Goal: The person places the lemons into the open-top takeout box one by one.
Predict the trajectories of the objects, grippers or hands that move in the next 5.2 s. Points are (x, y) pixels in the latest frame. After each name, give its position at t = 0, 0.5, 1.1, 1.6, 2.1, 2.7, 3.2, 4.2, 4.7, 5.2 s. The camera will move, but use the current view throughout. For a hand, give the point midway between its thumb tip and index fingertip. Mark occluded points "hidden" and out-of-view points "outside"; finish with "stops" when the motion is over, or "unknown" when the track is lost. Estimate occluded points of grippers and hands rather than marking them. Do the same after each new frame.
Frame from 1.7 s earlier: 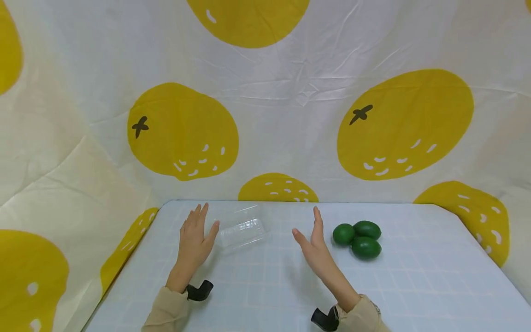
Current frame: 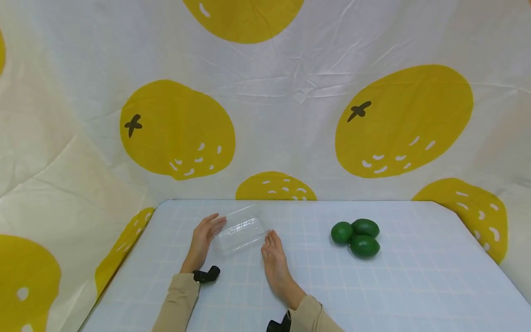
clear plastic takeout box: (240, 230) (247, 232) (263, 235) (278, 236) (290, 236) (296, 238) stops
left hand: (213, 219) (220, 220) (236, 221) (253, 226) (267, 234) (276, 243) (275, 243) (271, 237) (266, 225) (267, 226)
right hand: (268, 241) (271, 238) (285, 227) (296, 224) (309, 225) (316, 229) (316, 230) (324, 223) (348, 212) (375, 226)

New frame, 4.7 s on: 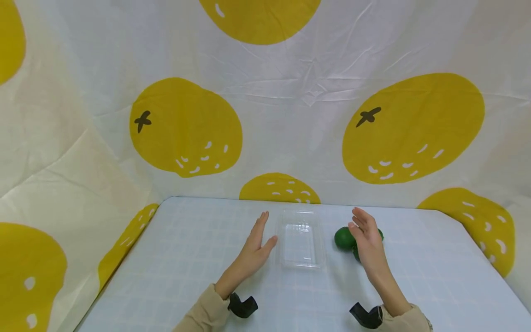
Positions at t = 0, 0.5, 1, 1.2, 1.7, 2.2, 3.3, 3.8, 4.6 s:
green lemon: (368, 252) (368, 252) (368, 252) (367, 252) (365, 258) (364, 261) (361, 258) (330, 231) (299, 229)
left hand: (271, 226) (272, 227) (286, 238) (288, 241) unknown
right hand: (354, 217) (380, 232) (372, 249) (368, 251) (363, 256) (358, 260) (352, 258) (321, 232) (294, 230)

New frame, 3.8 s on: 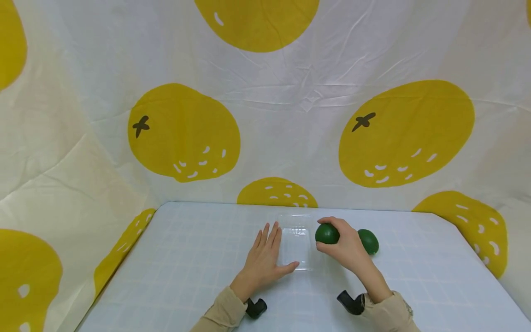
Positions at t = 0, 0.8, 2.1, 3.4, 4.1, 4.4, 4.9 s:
green lemon: (328, 234) (297, 232) (290, 233) (299, 237) stops
right hand: (319, 234) (292, 233) (287, 230) (295, 226) (368, 216) (370, 230) (363, 243)

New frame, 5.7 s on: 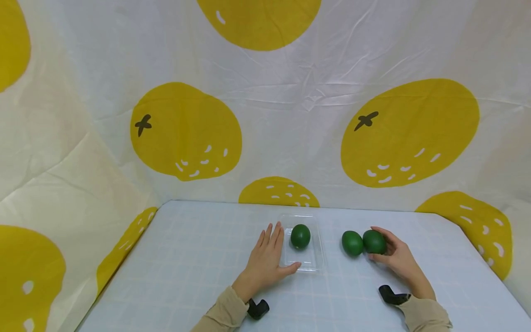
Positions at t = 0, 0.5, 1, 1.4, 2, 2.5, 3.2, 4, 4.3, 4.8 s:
green lemon: (374, 243) (378, 237) (370, 229) (347, 226) (314, 244) (310, 247) (308, 251) stops
green lemon: (352, 243) (352, 243) (352, 243) (352, 243) (352, 243) (352, 243) (352, 243) (352, 243) (352, 243) (382, 246)
right hand: (371, 244) (375, 238) (369, 230) (344, 228) (310, 246) (307, 250) (305, 251) (367, 225) (384, 239) (382, 247)

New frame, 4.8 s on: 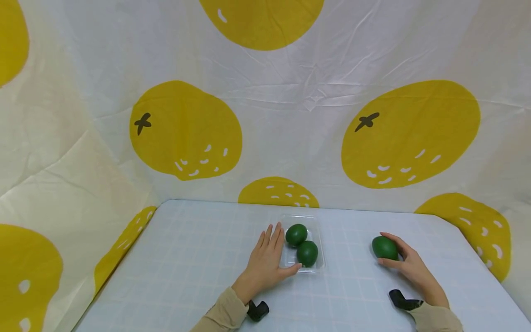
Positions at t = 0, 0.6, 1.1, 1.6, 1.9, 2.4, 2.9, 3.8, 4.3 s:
green lemon: (385, 248) (385, 249) (381, 244) (354, 236) (332, 235) (300, 241) (295, 242) (293, 250) (292, 252)
right hand: (381, 247) (383, 248) (379, 244) (354, 234) (330, 233) (295, 244) (288, 247) stops

